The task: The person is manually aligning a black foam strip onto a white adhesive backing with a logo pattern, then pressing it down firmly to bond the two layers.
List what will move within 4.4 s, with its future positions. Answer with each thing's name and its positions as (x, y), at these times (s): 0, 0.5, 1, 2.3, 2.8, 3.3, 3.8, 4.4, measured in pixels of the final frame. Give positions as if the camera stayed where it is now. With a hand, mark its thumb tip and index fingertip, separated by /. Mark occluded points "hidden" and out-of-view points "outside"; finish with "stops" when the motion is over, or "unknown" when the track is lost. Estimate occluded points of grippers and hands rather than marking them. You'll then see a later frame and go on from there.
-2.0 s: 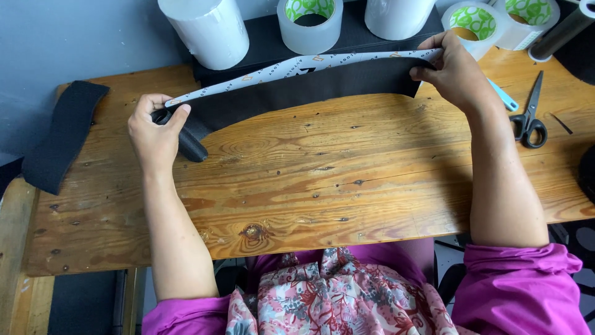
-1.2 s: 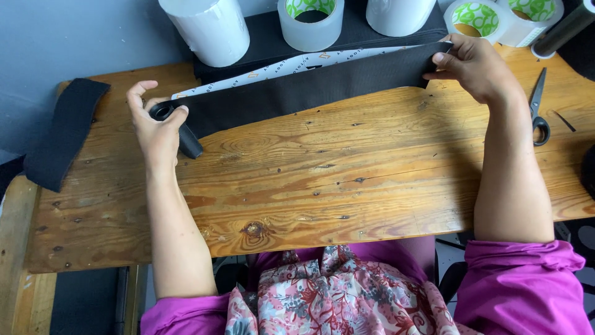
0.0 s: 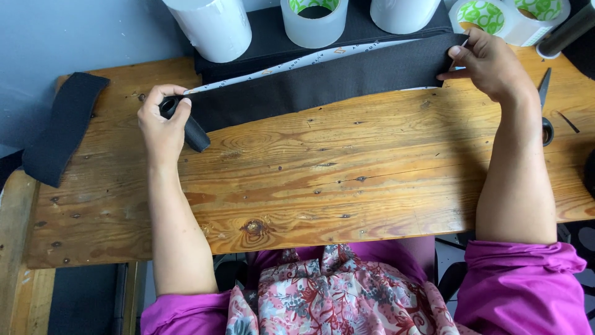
left hand: (184, 101)/(185, 94) (189, 104)/(185, 91) (190, 95)/(186, 90) (190, 98)/(183, 96) (191, 98)/(182, 97) (190, 98)/(182, 96) (190, 98)/(182, 96) (189, 100)/(172, 87)

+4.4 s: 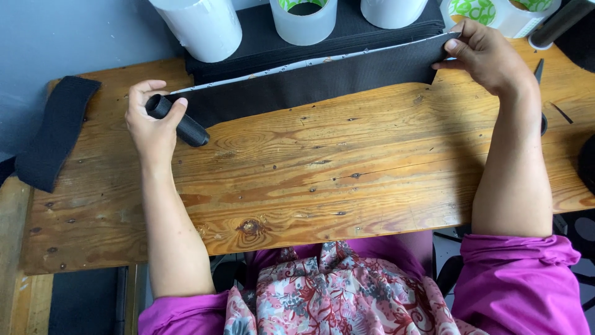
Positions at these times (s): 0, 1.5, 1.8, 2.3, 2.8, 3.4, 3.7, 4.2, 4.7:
left hand: (181, 101)/(164, 87) (178, 102)/(170, 89) (177, 100)/(171, 88) (177, 101)/(173, 91) (178, 102)/(175, 88) (180, 101)/(176, 88) (181, 102)/(176, 91) (183, 103)/(176, 91) (181, 102)/(178, 97)

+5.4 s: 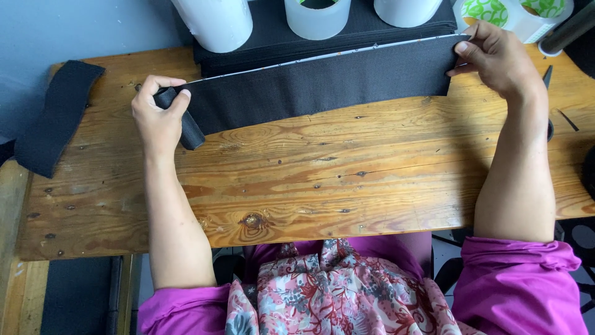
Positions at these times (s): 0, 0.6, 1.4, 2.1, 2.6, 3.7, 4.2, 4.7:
black foam strip with rolled end: (314, 87) (308, 96) (307, 99) (307, 96) (308, 96) (306, 94) (307, 91) (310, 91)
logo strip with white patterned backing: (322, 56) (310, 65) (312, 128) (311, 65) (312, 64) (310, 61) (312, 57) (314, 58)
right hand: (456, 44)/(462, 49) (438, 58)/(440, 61) (434, 60)/(438, 65) (437, 56)/(439, 59) (437, 54)/(439, 58) (438, 38)/(442, 52) (442, 37)/(447, 49) (449, 35)/(456, 48)

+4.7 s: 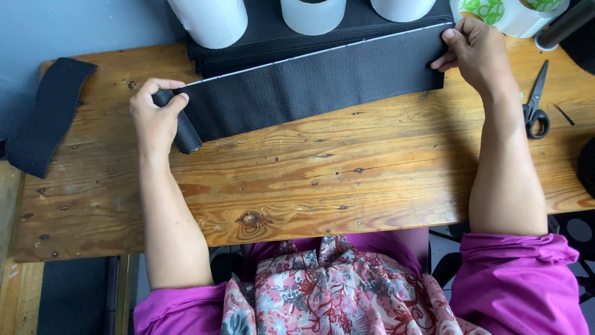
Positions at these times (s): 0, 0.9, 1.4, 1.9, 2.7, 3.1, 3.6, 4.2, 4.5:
black foam strip with rolled end: (307, 87) (310, 91) (304, 99) (290, 112) (326, 117) (304, 122) (296, 123) (316, 117) (310, 114)
logo strip with white patterned backing: (311, 54) (311, 59) (306, 67) (295, 138) (228, 143) (243, 150) (242, 152) (299, 155) (313, 149)
left hand: (183, 96)/(183, 88) (188, 98)/(187, 90) (185, 103)/(186, 95) (174, 113)/(177, 107) (325, 118)/(330, 95) (347, 121)/(351, 91) (345, 120)/(350, 91) (305, 125)/(296, 92) (251, 127)/(243, 102)
right hand: (446, 31)/(453, 43) (447, 36)/(448, 47) (435, 47)/(441, 60) (412, 63)/(419, 76) (372, 86)/(372, 98) (357, 96)/(356, 106) (355, 98)/(356, 109) (392, 80)/(392, 92) (417, 66)/(426, 80)

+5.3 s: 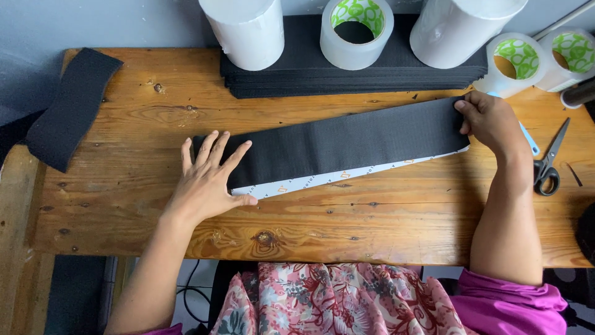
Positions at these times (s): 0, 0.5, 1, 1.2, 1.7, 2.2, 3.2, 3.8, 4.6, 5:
black foam strip with rolled end: (330, 146) (329, 150) (317, 157) (318, 157) (330, 152) (329, 153) (334, 146) (333, 151) stops
logo strip with white patterned backing: (337, 176) (343, 175) (334, 184) (336, 183) (373, 117) (368, 115) (372, 165) (361, 167) stops
left hand: (256, 203)/(249, 142) (241, 195)/(242, 153) (230, 180)/(229, 153) (227, 176)/(217, 136) (223, 167)/(220, 134) (223, 170)/(224, 153) (222, 160)/(224, 151) (219, 159)/(222, 141) (222, 161)/(223, 136) (231, 171)/(228, 138)
right hand: (460, 105)/(464, 120) (451, 109)/(447, 117) (445, 126)/(454, 143) (448, 129)/(454, 145) (452, 124)/(449, 119) (450, 130)/(436, 130) (451, 133)/(468, 121) (447, 152)/(445, 114) (458, 141)/(451, 114) (460, 141)/(449, 120)

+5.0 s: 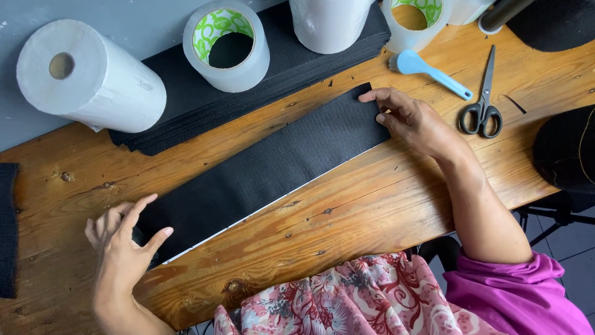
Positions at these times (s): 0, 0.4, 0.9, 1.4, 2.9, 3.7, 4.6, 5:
black foam strip with rolled end: (264, 172) (263, 174) (265, 174) (267, 173) (257, 212) (246, 220) (141, 267) (105, 268)
logo strip with white patterned backing: (273, 202) (273, 202) (273, 202) (273, 202) (253, 182) (246, 188) (281, 175) (253, 184)
left hand: (169, 231)/(153, 198) (171, 233)/(160, 203) (172, 233)/(161, 202) (175, 232)/(157, 204) (141, 249)/(146, 259) (114, 271)/(96, 276) (142, 313)/(156, 259) (156, 253)/(144, 207)
right hand: (380, 117)/(361, 100) (382, 129)/(358, 111) (384, 127)/(359, 108) (383, 121)/(360, 102) (391, 111)/(369, 102) (374, 126)/(368, 116) (385, 117)/(379, 110) (374, 124)/(368, 116)

